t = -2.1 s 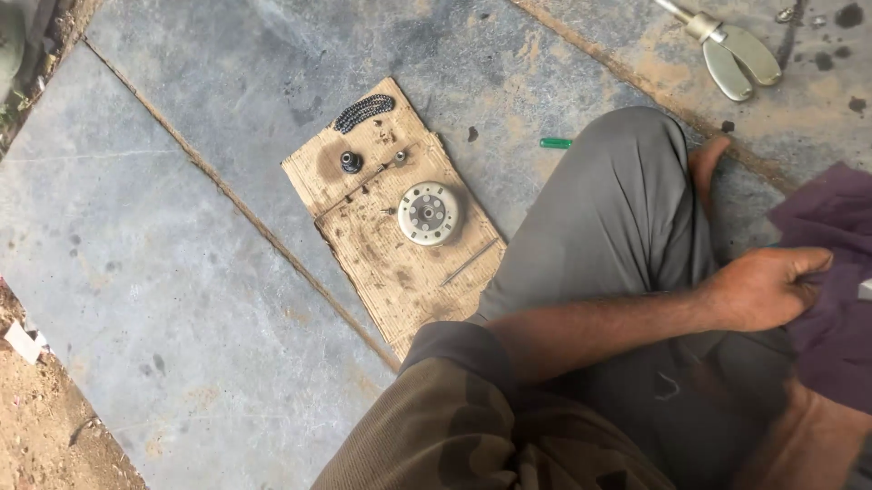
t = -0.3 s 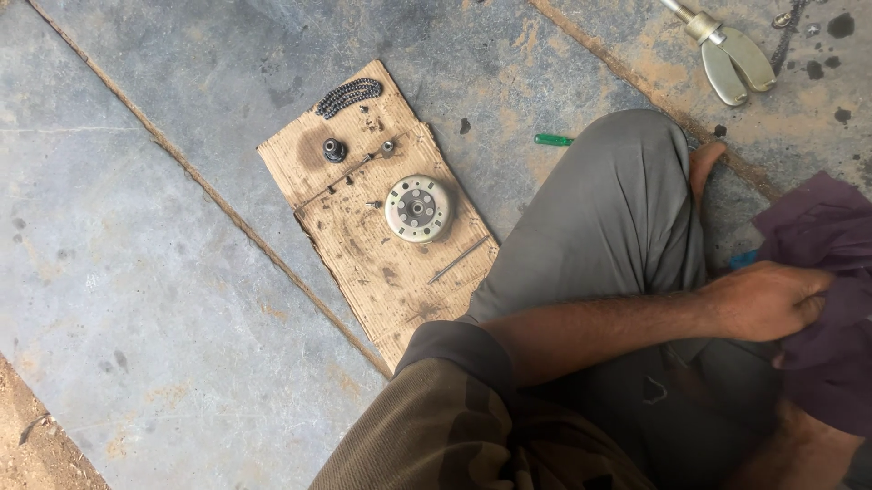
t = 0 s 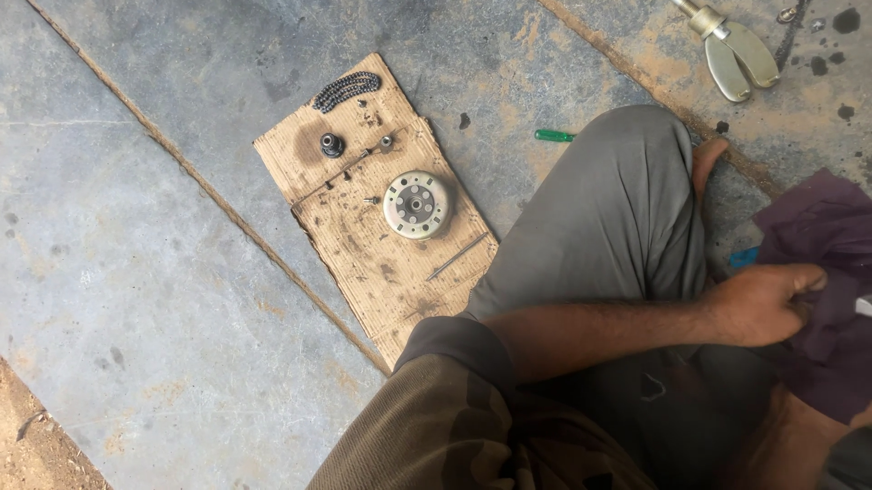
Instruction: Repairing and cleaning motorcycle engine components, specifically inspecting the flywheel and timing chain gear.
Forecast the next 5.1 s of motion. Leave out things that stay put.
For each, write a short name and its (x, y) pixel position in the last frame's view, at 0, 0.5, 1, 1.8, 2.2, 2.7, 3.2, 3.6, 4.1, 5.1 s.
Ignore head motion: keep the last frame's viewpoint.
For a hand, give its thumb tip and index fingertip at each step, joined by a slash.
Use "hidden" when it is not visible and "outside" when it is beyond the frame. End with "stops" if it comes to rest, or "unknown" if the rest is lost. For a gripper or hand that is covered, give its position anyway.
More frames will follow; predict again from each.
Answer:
purple cloth rag: (827, 279) (813, 282) (821, 291) (858, 296) (853, 298) (863, 314) (859, 303) outside outside outside
small metal timing sprocket: (865, 305) (855, 317) (839, 317) (854, 335) (816, 336) (859, 347) (852, 352) outside outside outside
left hand: (802, 315)/(827, 296) (799, 303)/(809, 294) (795, 287)/(797, 288) (801, 324)/(841, 324) (805, 299)/(815, 317) (807, 329)/(827, 333) (789, 328)/(809, 336) (822, 333)/(860, 327) outside outside
right hand: (854, 330)/(854, 323) (815, 315)/(844, 338) (816, 360)/(832, 347) outside (833, 347)/(839, 343) (850, 361)/(860, 367) (841, 365)/(855, 372) outside (583, 376)/(643, 367) (610, 449)/(642, 478)

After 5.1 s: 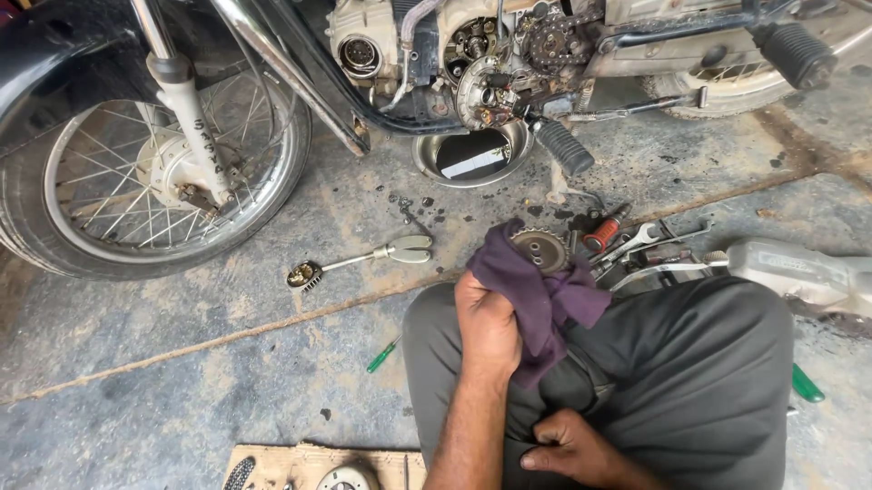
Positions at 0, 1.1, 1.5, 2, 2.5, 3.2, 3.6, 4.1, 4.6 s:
purple cloth rag: (531, 293) (489, 239) (489, 233) (495, 243) (490, 226) (493, 231) (494, 236) (496, 230) (491, 225)
small metal timing sprocket: (538, 252) (507, 236) (520, 207) (504, 225) (517, 214) stops
left hand: (522, 274)/(519, 253) (488, 229)/(495, 229) (474, 232)/(481, 222) (476, 220)/(485, 218) (494, 221)/(494, 214) (497, 230)/(498, 217) (494, 225)/(496, 224) (496, 223)/(498, 218) (505, 229)/(499, 213)
right hand: (533, 457)/(565, 448) (509, 225)/(509, 226) (536, 205)/(535, 205) (515, 229)/(519, 229) (532, 217)/(532, 215) (528, 219)/(528, 202) (522, 215)/(520, 205) (522, 218)/(522, 213) (528, 221)/(532, 201)

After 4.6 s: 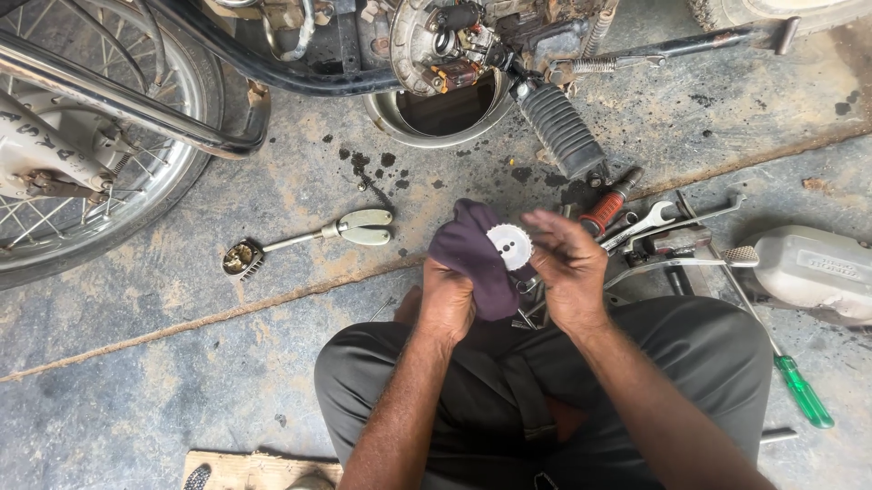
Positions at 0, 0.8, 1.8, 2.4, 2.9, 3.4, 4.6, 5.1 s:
purple cloth rag: (473, 256) (486, 270) (471, 260) (469, 262) (472, 260) (470, 261) (456, 259) (468, 264)
small metal timing sprocket: (508, 248) (511, 266) (519, 225) (516, 228) (520, 238) (515, 239) (497, 250) (496, 254)
left hand: (492, 262)/(484, 237) (492, 257)/(492, 257) (442, 240)/(467, 229) (472, 252)/(471, 241) (491, 252)/(491, 242) (490, 252)/(489, 238) (475, 248)/(469, 232) (481, 245)/(481, 233)
right hand: (525, 250)/(532, 224) (507, 275)/(499, 248) (536, 243)/(537, 214) (533, 245)/(532, 216) (530, 249)/(532, 227) (529, 248)/(525, 220) (500, 275)/(503, 221) (499, 283)/(501, 226)

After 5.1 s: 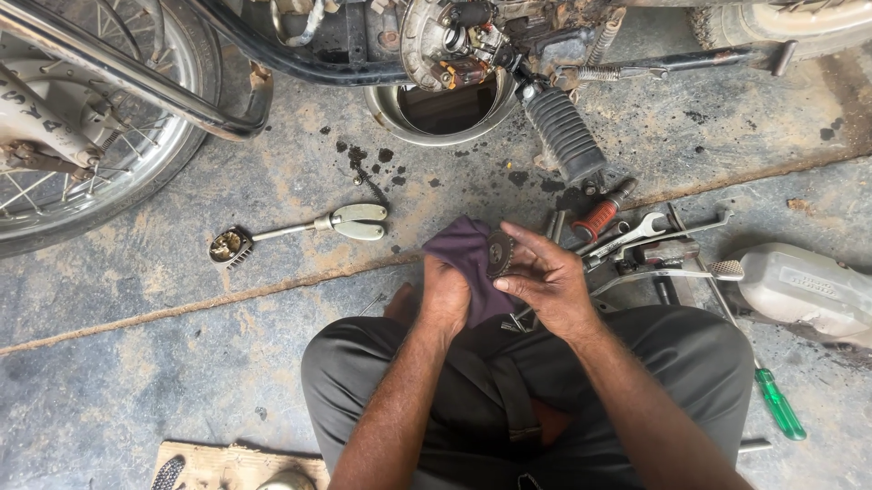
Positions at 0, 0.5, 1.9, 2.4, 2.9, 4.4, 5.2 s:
purple cloth rag: (467, 263) (468, 258) (475, 267) (475, 278) (471, 274) (476, 264) (481, 274)
small metal timing sprocket: (496, 255) (500, 251) (503, 245) (504, 255) (502, 258) (502, 249) (511, 237)
left hand: (482, 245)/(482, 233) (485, 246)/(485, 234) (491, 268)/(492, 241) (488, 273)/(497, 238) (487, 278)/(495, 246) (496, 265)/(489, 243) (493, 277)/(487, 281)
right hand: (498, 284)/(504, 227) (497, 279)/(503, 224) (497, 282)/(514, 222) (493, 292)/(510, 234) (499, 296)/(504, 239) (503, 286)/(505, 241) (521, 260)/(539, 252)

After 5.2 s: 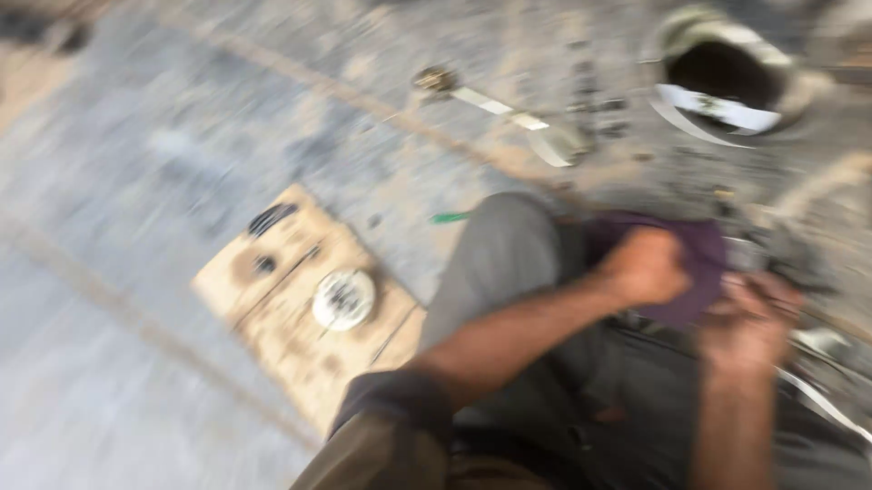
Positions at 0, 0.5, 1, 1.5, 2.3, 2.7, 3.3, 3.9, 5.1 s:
purple cloth rag: (681, 265) (589, 407) stops
small metal timing sprocket: (743, 259) (755, 281) (764, 297) (771, 309) (739, 291) (722, 274) (678, 210) (709, 187) (704, 230)
dark timing chain: (271, 218) (271, 218) (271, 218) (292, 208) (288, 212) (285, 170) (464, 118) (674, 163) (684, 254)
left hand: (675, 277)/(663, 275) (543, 416)/(556, 415) (298, 204)/(289, 205) (267, 229)/(256, 219) (269, 195)/(264, 182) (277, 152)/(276, 142) (458, 85)/(460, 55) (674, 142)/(703, 100) (798, 225)/(867, 165)

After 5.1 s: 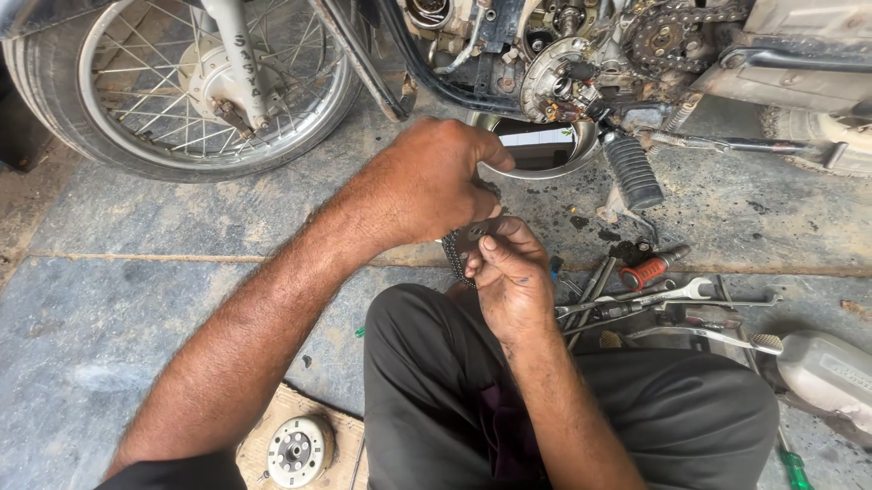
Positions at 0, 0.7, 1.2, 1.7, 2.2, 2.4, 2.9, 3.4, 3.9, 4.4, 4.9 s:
small metal timing sprocket: (478, 234) (521, 245) (531, 238) (506, 270) (498, 275) (507, 275) (523, 255) (527, 253) (534, 252) stops
dark timing chain: (454, 253) (505, 271) (518, 262) (505, 267) (491, 273) (497, 290) (522, 246) stops
left hand: (491, 207)/(503, 162) (559, 232)/(540, 173) (522, 254)/(530, 187) (507, 208)/(503, 143) (505, 209)/(495, 168) (519, 232)/(505, 208) (526, 257)/(512, 240) (520, 252)/(515, 240) (520, 255)/(516, 244) (521, 266)/(510, 253) (515, 264)/(505, 254)
right hand: (487, 240)/(488, 233) (526, 258)/(521, 248) (534, 257)/(531, 247) (521, 270)/(513, 257) (510, 278)/(498, 266) (518, 275)/(506, 265) (532, 266)/(532, 256) (530, 265)/(532, 256) (528, 266)/(530, 255) (530, 263)/(532, 255) (535, 263)/(540, 254)

